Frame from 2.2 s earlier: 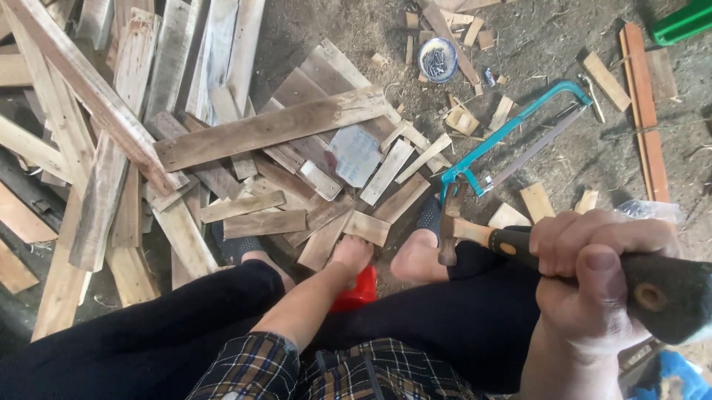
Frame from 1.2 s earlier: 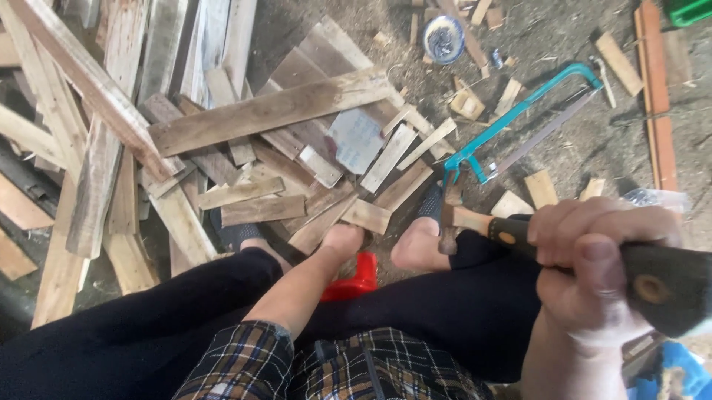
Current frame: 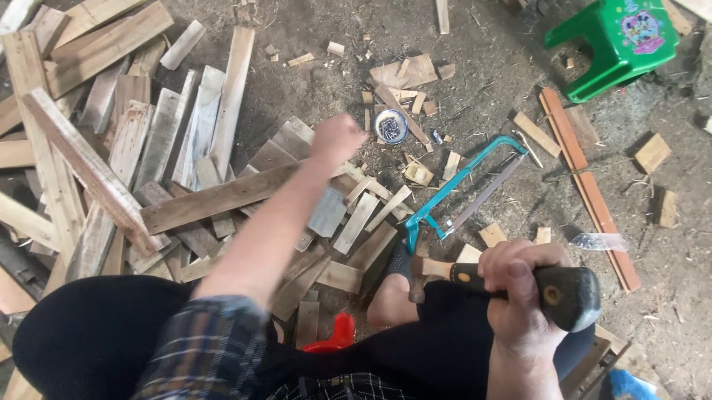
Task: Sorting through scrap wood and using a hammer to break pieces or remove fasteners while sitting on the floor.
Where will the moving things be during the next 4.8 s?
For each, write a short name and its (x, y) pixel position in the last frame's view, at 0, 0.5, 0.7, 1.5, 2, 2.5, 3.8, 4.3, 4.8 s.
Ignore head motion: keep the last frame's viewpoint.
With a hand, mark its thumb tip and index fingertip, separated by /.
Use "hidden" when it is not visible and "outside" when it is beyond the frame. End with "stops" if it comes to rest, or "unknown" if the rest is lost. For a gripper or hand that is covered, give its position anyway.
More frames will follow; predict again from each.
claw hammer with black grip: (489, 279) (467, 295) (447, 298) (340, 227) (325, 264) (339, 176) (331, 159) (340, 151) (355, 148)
long weathered brown plank with a pale end: (239, 192) (263, 185) (255, 186) (253, 188) (249, 211) (235, 223) (255, 198) (255, 201) (250, 203)
left hand: (353, 139)/(351, 147) (199, 208)/(191, 181) (198, 209)/(201, 206) (233, 227)/(216, 203) (245, 246)/(231, 216) (254, 251)/(242, 235) stops
right hand: (512, 266)/(518, 273) (504, 279)/(499, 281) (501, 272)/(477, 275) (398, 210)/(349, 200) (317, 248)/(311, 245) (327, 174)/(338, 159) (319, 158)/(327, 160) (324, 145)/(335, 145) (343, 135)/(345, 146)

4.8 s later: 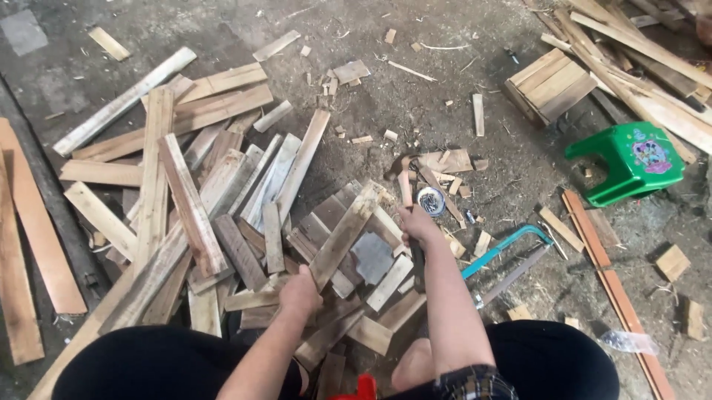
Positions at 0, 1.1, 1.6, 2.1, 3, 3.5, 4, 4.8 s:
claw hammer with black grip: (411, 217) (409, 227) (401, 243) (393, 244) (419, 201) (470, 208) (545, 224) (573, 225)
long weathered brown plank with a pale end: (342, 237) (341, 233) (344, 236) (342, 238) (341, 228) (354, 254) (351, 283) (380, 284)
left hand: (315, 293)/(303, 275) (316, 293)/(302, 275) (316, 291)/(301, 267) (316, 293)/(300, 267) (310, 277)/(306, 262) (337, 321)/(354, 308) (320, 378)/(343, 366) (333, 390)/(346, 380)
right hand: (403, 206)/(402, 215) (399, 217)/(405, 222) (388, 232)/(393, 238) (382, 236)/(389, 242) (409, 203)/(424, 178) (451, 229)/(464, 220) (585, 182)/(589, 178) outside/(647, 184)

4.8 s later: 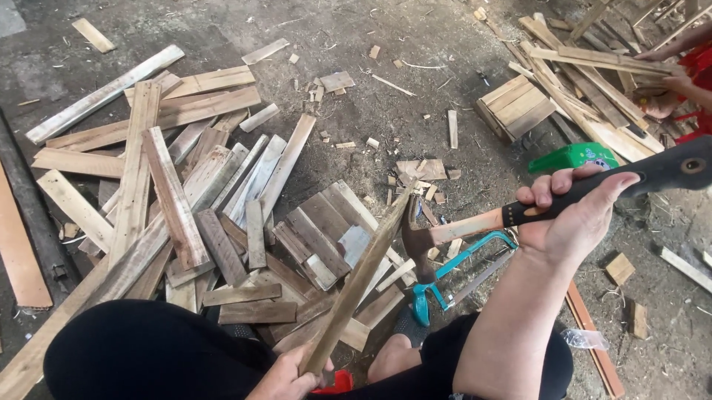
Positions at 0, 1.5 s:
right hand: (644, 183)/(590, 174) (604, 138)/(582, 169)

